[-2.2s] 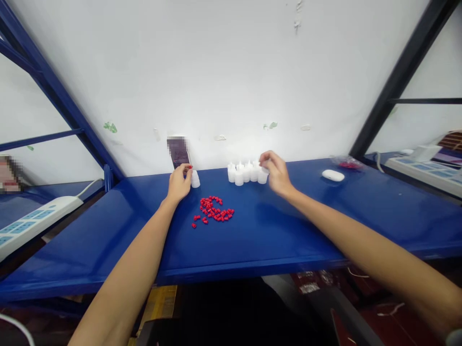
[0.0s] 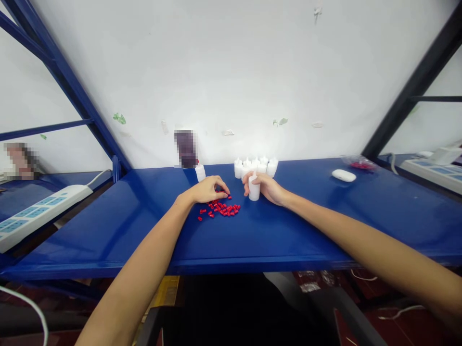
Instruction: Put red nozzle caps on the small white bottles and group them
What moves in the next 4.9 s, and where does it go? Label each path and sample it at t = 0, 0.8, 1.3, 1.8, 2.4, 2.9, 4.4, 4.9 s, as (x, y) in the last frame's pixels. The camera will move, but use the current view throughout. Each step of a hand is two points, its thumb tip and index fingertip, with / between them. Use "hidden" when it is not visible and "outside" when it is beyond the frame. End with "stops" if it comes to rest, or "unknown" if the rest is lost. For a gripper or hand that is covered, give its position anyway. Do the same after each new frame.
red nozzle cap: (230, 197) (250, 175) hidden hidden (210, 174) stops
left hand: (228, 196)/(230, 196) (253, 176)/(250, 175) (259, 180)/(256, 180) (214, 168)/(213, 169) (199, 165)/(203, 159) (210, 176)/(213, 174) (243, 192)/(245, 193) (247, 189)/(245, 191)
right hand: (252, 182)/(245, 181) (249, 171)/(246, 186) (250, 175)/(250, 189) (245, 176)/(245, 189) (243, 176)/(244, 189) (243, 177)/(243, 190) (239, 193)/(242, 193) (243, 184)/(246, 193)

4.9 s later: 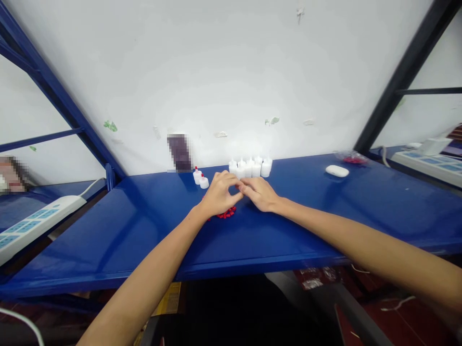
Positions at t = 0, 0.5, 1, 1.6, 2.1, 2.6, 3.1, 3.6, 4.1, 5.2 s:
left hand: (243, 190)/(241, 192) (198, 169)/(196, 170) (198, 167)/(198, 167) (219, 195)/(218, 195) (236, 189)/(236, 189) (240, 189)/(243, 187) (239, 188)/(242, 188) (242, 185)/(241, 188) (216, 179)/(214, 180) (221, 196)/(220, 196)
right hand: (238, 186)/(242, 194) (238, 185)/(237, 185) (243, 184)/(237, 187) (237, 186)/(235, 191) (240, 183)/(240, 193) (245, 182)/(242, 189) (238, 187)/(240, 194) (240, 180)/(237, 180) (238, 188)/(234, 186) (242, 188)/(237, 194)

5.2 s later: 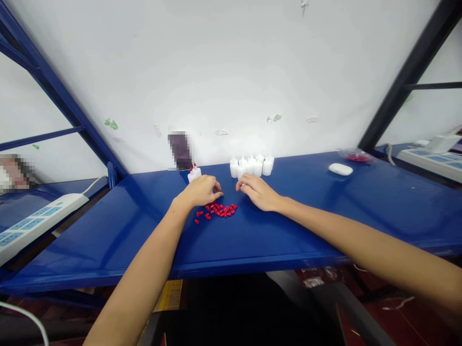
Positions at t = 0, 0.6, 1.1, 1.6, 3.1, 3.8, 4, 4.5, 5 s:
left hand: (222, 194)/(221, 194) (240, 189)/(245, 186) (239, 190)/(245, 191) (237, 190)/(244, 189) (203, 169)/(203, 171) (221, 194)/(216, 192) (222, 195)/(221, 196) (238, 192)/(239, 190) (242, 192)/(247, 190)
right hand: (243, 186)/(238, 192) (243, 190)/(235, 185) (241, 190)/(236, 184) (239, 185)/(236, 180) (247, 190)/(238, 181) (242, 186)/(235, 189) (244, 187)/(240, 193) (243, 192)/(236, 187) (243, 188)/(239, 184)

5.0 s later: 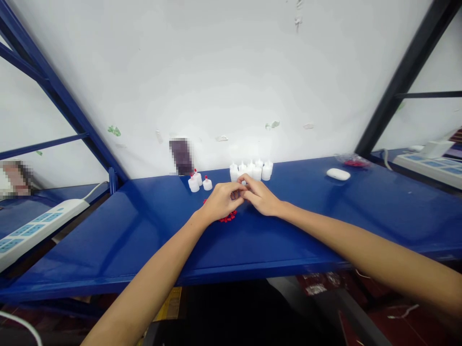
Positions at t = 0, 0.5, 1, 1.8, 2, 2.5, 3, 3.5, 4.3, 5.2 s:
small white bottle: (244, 186) (245, 186) (204, 175) (201, 174) hidden hidden hidden hidden hidden hidden
small white bottle: (267, 173) (267, 173) (267, 173) (268, 177) (261, 186) (248, 191) (246, 191) (246, 192) hidden (244, 194)
left hand: (242, 197)/(247, 195) (244, 197)/(246, 197) (202, 170)/(200, 171) (204, 171)/(206, 167) (216, 191)/(217, 192) (224, 184)/(226, 184) (238, 189)/(242, 189) (239, 190)/(243, 190) (244, 195)/(248, 195) (219, 194)/(220, 195)
right hand: (243, 193)/(239, 189) (243, 192)/(237, 188) (274, 151)/(271, 145) (267, 168)/(266, 167) (257, 175)/(253, 171) (241, 194)/(237, 195) (238, 192)/(235, 193) (239, 193)/(233, 194) (240, 191)/(237, 197) (235, 196)/(237, 201)

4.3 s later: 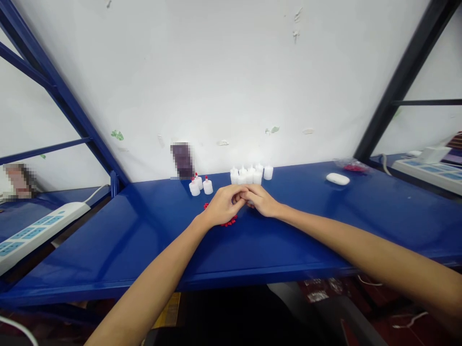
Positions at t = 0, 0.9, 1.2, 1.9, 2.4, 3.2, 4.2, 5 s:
left hand: (245, 199)/(249, 199) (220, 198)/(221, 199) (219, 210)/(221, 209) (237, 185)/(239, 182) (242, 190)/(241, 191) (245, 196)/(246, 196) (200, 176)/(202, 174) (215, 203)/(216, 203)

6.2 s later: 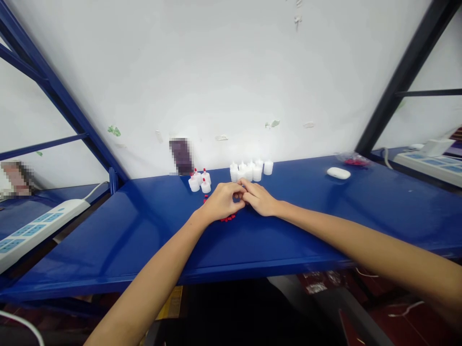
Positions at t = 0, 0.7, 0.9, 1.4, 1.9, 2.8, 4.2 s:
small white bottle: (232, 189) (206, 178) stops
small white bottle: (269, 167) (269, 167) (269, 167) (268, 166) (270, 187) (253, 197) (251, 200)
left hand: (240, 201)/(246, 199) (204, 167)/(207, 167) (200, 171)/(205, 172) (204, 175)/(208, 175) (212, 190)/(213, 192) (235, 184)/(236, 184) (255, 191)/(249, 190)
right hand: (243, 194)/(239, 194) (277, 143)/(273, 146) (278, 138)/(275, 138) (268, 152)/(265, 149) (271, 169)/(268, 173) (245, 199)/(251, 203) (241, 185)/(245, 201)

